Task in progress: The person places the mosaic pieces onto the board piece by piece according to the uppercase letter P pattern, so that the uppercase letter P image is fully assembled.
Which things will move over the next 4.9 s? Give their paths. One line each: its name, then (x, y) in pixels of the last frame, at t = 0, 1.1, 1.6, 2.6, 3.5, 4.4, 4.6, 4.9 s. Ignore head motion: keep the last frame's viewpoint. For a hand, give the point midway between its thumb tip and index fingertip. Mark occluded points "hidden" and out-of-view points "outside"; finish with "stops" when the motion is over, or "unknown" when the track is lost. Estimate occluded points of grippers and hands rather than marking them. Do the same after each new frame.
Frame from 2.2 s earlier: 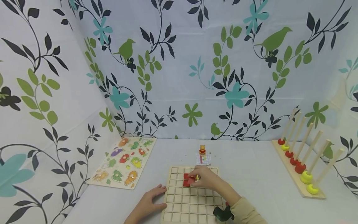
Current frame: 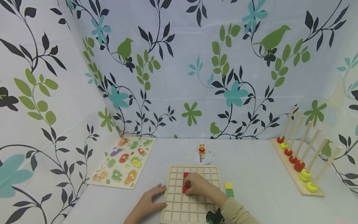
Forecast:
red square tile: (230, 204) (230, 204) (230, 204) (230, 205) (230, 202) (226, 194) (223, 190) (217, 186)
right hand: (182, 190) (211, 169) (222, 178) (222, 199) (222, 204) (219, 194) (216, 190) (211, 186)

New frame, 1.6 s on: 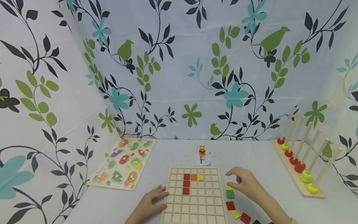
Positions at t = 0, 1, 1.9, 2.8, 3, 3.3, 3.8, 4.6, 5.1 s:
red square tile: (230, 206) (230, 207) (230, 204) (226, 196) (224, 192) (217, 187) (206, 185) (192, 190) (187, 193)
right hand: (222, 179) (223, 201) (223, 205) (219, 196) (216, 191) (211, 187) (200, 185) (186, 189) (181, 192)

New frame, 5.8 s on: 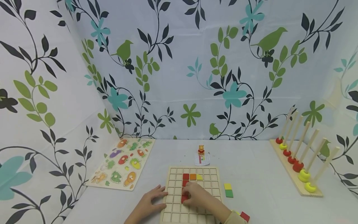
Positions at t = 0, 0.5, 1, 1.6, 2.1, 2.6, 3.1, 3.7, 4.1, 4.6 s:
right hand: (179, 199) (179, 199) (180, 199) (184, 193) (199, 187) (219, 188) (229, 197) (233, 208) (235, 211) (234, 211)

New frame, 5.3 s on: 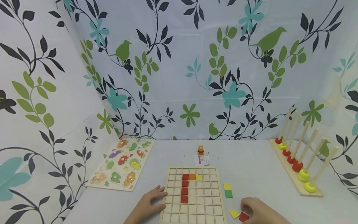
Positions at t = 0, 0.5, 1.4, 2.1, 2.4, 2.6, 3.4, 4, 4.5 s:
red square tile: (244, 217) (244, 212) (223, 192) (202, 191) (194, 194) (190, 195) (183, 205) stops
right hand: (235, 218) (236, 214) (218, 193) (197, 192) (188, 194) (185, 196) (179, 206) stops

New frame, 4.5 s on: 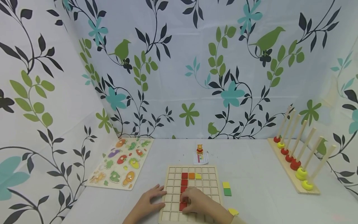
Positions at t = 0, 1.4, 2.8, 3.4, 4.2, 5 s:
green square tile: (227, 192) (227, 192) (228, 193) (225, 188) (210, 179) (193, 183)
right hand: (179, 207) (221, 184) (224, 193) (221, 187) (206, 179) (190, 183)

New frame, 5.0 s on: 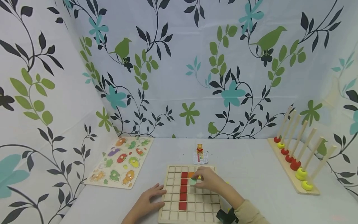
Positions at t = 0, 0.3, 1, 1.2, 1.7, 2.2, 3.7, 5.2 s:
yellow square tile: (232, 212) (232, 212) (232, 212) (232, 212) (232, 212) (232, 212) (233, 213) (214, 191)
right hand: (190, 182) (187, 185) (188, 189) (188, 189) (193, 180) (216, 170) (226, 214) (207, 193)

